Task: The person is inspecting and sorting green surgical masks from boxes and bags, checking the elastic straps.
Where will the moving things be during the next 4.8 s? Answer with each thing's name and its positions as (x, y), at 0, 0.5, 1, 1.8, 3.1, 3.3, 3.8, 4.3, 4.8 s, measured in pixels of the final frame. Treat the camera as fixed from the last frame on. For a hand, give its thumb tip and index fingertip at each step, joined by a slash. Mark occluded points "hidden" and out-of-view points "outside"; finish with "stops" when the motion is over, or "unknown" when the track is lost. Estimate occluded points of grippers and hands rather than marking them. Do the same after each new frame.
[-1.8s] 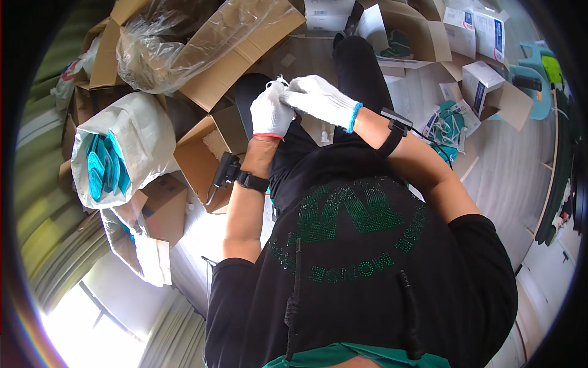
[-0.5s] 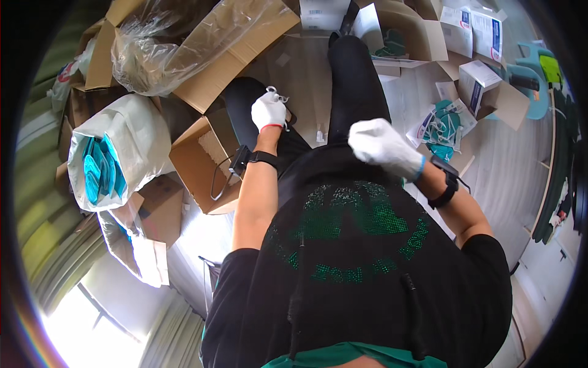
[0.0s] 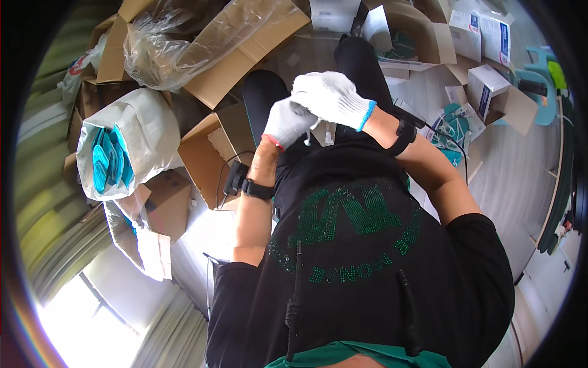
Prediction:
bunch of white elastic straps: (307, 122) (293, 112) (243, 147) (177, 182) hidden hidden hidden hidden hidden
small stack of teal folded masks: hidden hidden hidden hidden hidden hidden (379, 47) (399, 30) (411, 28)
left hand: (318, 114)/(313, 107) (282, 92)/(283, 99) (225, 138)/(235, 137) (179, 183)/(171, 171) (174, 16)/(195, 14) (191, 22)/(201, 22) (248, 78)/(257, 79) (198, 36)/(193, 45) (183, 16)/outside
right hand: (304, 100)/(301, 96) (304, 124)/(311, 134) (297, 37)/(284, 51) (189, 100)/(195, 85) (410, 46)/(409, 47) (402, 47)/(402, 48) (378, 49)/(382, 58) (398, 33)/(400, 39) (414, 30)/(415, 32)

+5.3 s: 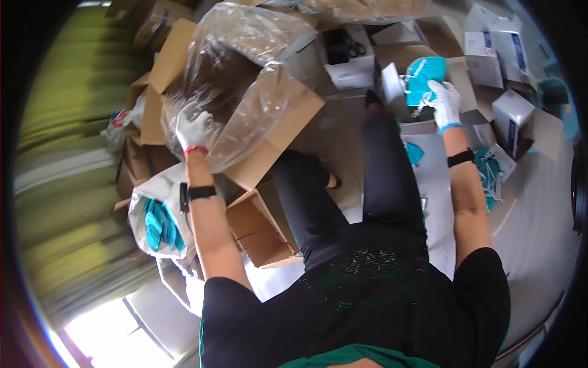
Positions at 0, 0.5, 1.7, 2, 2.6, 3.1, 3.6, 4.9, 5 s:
small stack of teal folded masks: (425, 79) (424, 79) (368, 108) (340, 98) (318, 95) (334, 104) (346, 115) (336, 150) (339, 154)
bunch of white elastic straps: (422, 105) (424, 108) (377, 172) (363, 155) (342, 156) (369, 148) (382, 142) (360, 204) (358, 209)
left hand: (205, 112)/(195, 103) (313, 111)/(307, 98) (350, 117)/(350, 108) (320, 104)/(324, 101) (315, 103)/(317, 103) (327, 105)/(353, 100) (353, 126)/(354, 119) (315, 142)/(320, 144) (320, 143)/(327, 145)
right hand: (430, 82)/(432, 81) (436, 86)/(437, 82) (390, 110)/(375, 92) (380, 133)/(374, 118) (352, 140)/(350, 148) (387, 103)/(382, 118) (400, 128)/(402, 124) (346, 190)/(342, 190) (362, 201)/(357, 205)

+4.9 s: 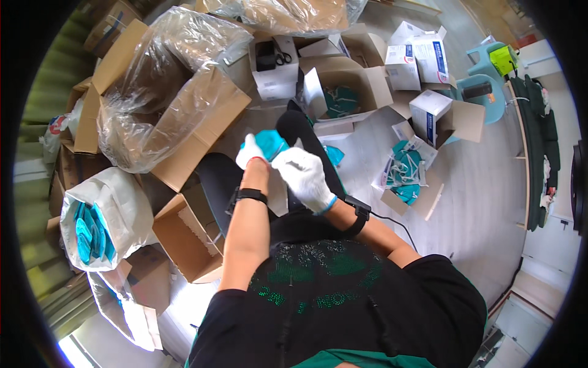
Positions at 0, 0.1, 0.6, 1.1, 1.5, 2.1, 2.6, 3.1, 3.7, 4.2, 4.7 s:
small stack of teal folded masks: (268, 144) (271, 149) (288, 135) (293, 119) (277, 120) (262, 128) (241, 165) (239, 176) (236, 175) (237, 184) (227, 193)
bunch of white elastic straps: (296, 178) (294, 182) (291, 174) (287, 167) (298, 144) (274, 180) (264, 194) (253, 187) (238, 173) (240, 213) (277, 208)
left hand: (248, 136)/(253, 139) (253, 138)/(260, 141) (268, 116)/(285, 120) (251, 121)/(269, 128) (257, 111)/(260, 109) (231, 116)/(241, 115) (229, 147)/(225, 159) (223, 163)/(225, 174) (220, 158)/(224, 171) (229, 166)/(228, 178) (216, 172)/(215, 183)
right hand: (282, 164)/(278, 164) (297, 175)/(293, 178) (401, 129)/(403, 115) (310, 120)/(310, 118) (313, 110)/(305, 110) (262, 150)/(264, 161) (256, 165)/(252, 159) (265, 174)/(260, 172) (247, 201)/(241, 199) (234, 206)/(240, 210) (276, 180)/(275, 181)

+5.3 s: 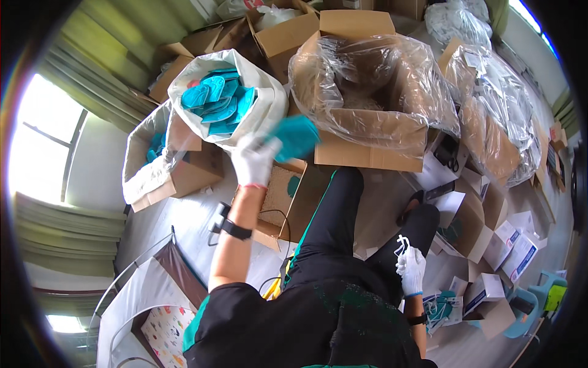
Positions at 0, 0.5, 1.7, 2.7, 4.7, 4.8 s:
small stack of teal folded masks: (294, 138) (219, 77) stops
bunch of white elastic straps: (402, 249) (396, 228) (422, 216) (418, 215) (394, 273) (400, 266)
left hand: (276, 147)/(268, 142) (271, 112)/(273, 106) (413, 221)/(413, 229) (419, 216)/(415, 226) (397, 261)/(377, 267) (393, 270)/(372, 273)
right hand: (410, 247)/(405, 256) (421, 216)/(413, 221) (436, 208)/(434, 207) (443, 208)/(435, 206) (403, 260)/(404, 269) (402, 271)/(407, 280)

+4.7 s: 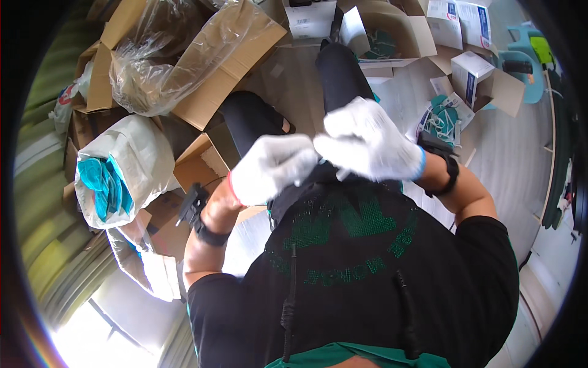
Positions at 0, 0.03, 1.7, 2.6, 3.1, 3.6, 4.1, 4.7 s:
bunch of white elastic straps: (329, 161) (327, 150) (337, 150) outside (184, 26) hidden hidden hidden
left hand: (316, 150)/(308, 170) (319, 164)/(307, 182) (322, 126)/(328, 137) (220, 211)/(225, 216) (212, 197)/(225, 192) (210, 196)/(208, 195) (217, 170)/(202, 167) (232, 177)/(228, 174)
right hand: (325, 139)/(339, 146) (333, 154)/(351, 156) (344, 108)/(332, 105) outside outside outside/(380, 3) (380, 51)/(386, 50) (362, 47)/(366, 39)

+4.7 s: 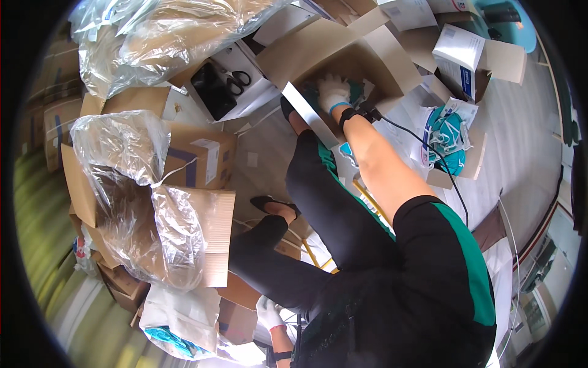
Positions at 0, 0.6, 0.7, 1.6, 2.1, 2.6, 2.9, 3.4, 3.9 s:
small stack of teal folded masks: (340, 92) (353, 133) (347, 179) (318, 257) (261, 280) (276, 276) (254, 280) (277, 265) (328, 276)
left hand: (269, 300)/(264, 295) (254, 262)/(235, 255) (275, 254)/(252, 247) (309, 288)/(307, 291) (266, 295)/(260, 286) (266, 291)/(262, 278) (247, 300)/(243, 271) (244, 256)/(248, 247) (242, 199)/(247, 195)
right hand: (322, 95)/(321, 79) (353, 108)/(334, 97) (340, 161)/(322, 146) (302, 213)/(299, 219) (334, 176)/(331, 182) (297, 293)/(271, 263) (278, 291)/(273, 278) (278, 295)/(270, 281) (336, 282)/(331, 277)

